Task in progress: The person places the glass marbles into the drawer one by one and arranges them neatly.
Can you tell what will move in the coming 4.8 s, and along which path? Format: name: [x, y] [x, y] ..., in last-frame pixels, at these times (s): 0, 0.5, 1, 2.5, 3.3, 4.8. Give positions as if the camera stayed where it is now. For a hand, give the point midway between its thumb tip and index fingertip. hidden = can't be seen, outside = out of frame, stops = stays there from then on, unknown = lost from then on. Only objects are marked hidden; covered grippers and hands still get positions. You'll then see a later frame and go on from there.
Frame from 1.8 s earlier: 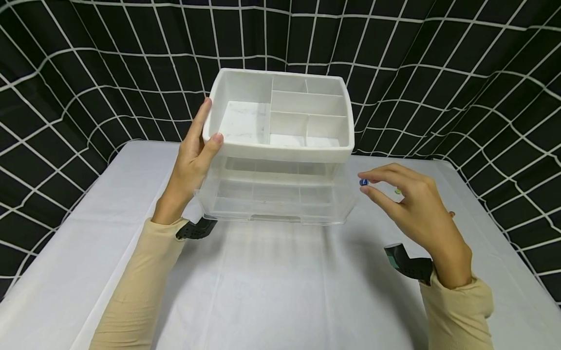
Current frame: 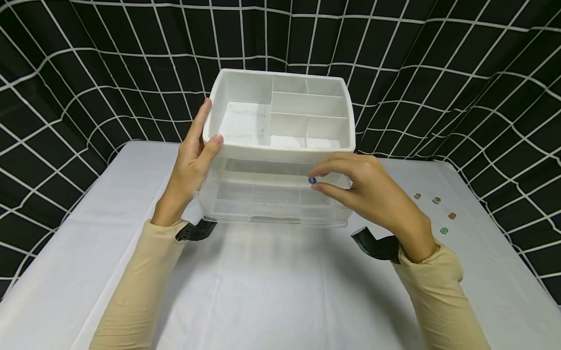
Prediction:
blue glass marble: [312, 180] [304, 187] [301, 193] [279, 201] stops
right hand: [319, 184] [310, 190] [309, 195] [321, 190] [353, 187] [394, 196]

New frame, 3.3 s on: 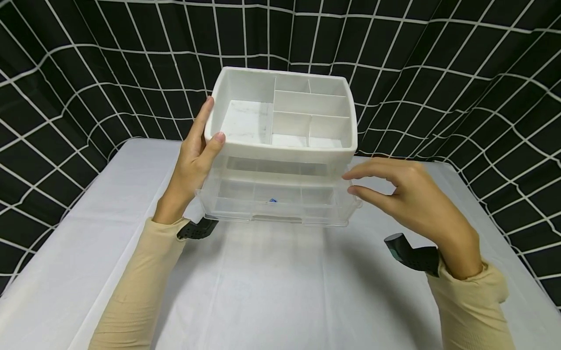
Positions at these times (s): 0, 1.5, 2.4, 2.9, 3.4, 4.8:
right hand: [355, 187] [395, 197] [401, 190] [405, 192] [408, 197] [407, 211]

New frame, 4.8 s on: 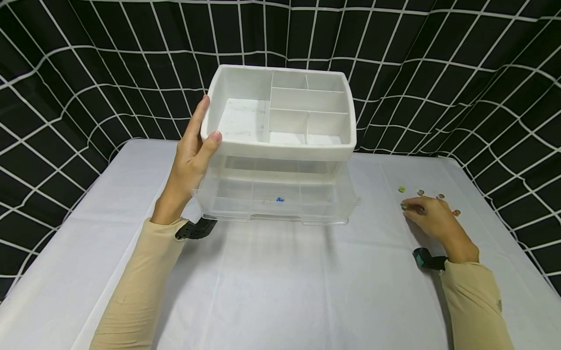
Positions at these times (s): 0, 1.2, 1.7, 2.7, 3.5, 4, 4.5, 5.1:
yellow-green glass marble: [404, 207] [402, 203] [397, 197] [391, 191] [389, 189] [383, 184] [371, 175] [346, 176]
right hand: [409, 208] [407, 203] [401, 198] [394, 192] [394, 190] [389, 186] [376, 179] [352, 180]

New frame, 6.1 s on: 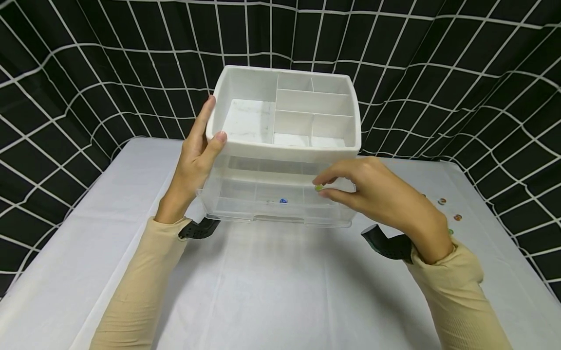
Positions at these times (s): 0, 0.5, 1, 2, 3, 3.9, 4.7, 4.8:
yellow-green glass marble: [318, 188] [311, 193] [304, 196] hidden hidden hidden hidden hidden
right hand: [325, 191] [316, 198] [308, 201] [311, 194] [347, 188] [374, 194] [382, 195] [384, 194]

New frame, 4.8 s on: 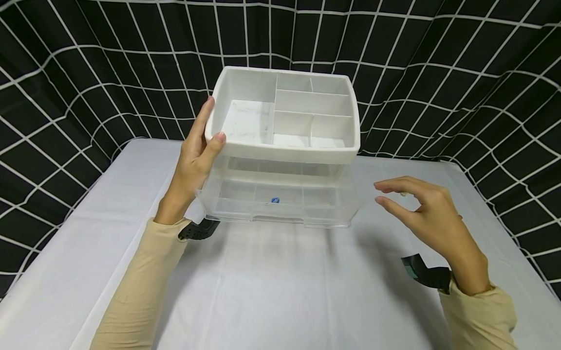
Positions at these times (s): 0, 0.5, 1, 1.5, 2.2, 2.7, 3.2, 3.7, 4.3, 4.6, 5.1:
right hand: [384, 194] [392, 193] [400, 190] [405, 191] [410, 196] [416, 201] [420, 206] [426, 214] [430, 220] [428, 220] [425, 217]

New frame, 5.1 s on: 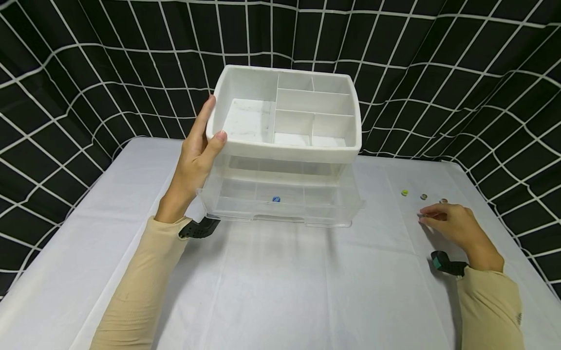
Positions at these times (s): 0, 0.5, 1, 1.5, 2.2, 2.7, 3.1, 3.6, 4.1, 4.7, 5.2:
clear marble with red swirl: [422, 215] [419, 211] [417, 207] [414, 204] [408, 200] [405, 198] [402, 197] [399, 196] [396, 197] [393, 197] [391, 197]
right hand: [426, 217] [422, 212] [419, 208] [417, 204] [411, 200] [408, 199] [406, 198] [401, 197] [399, 198] [396, 199] [395, 201]

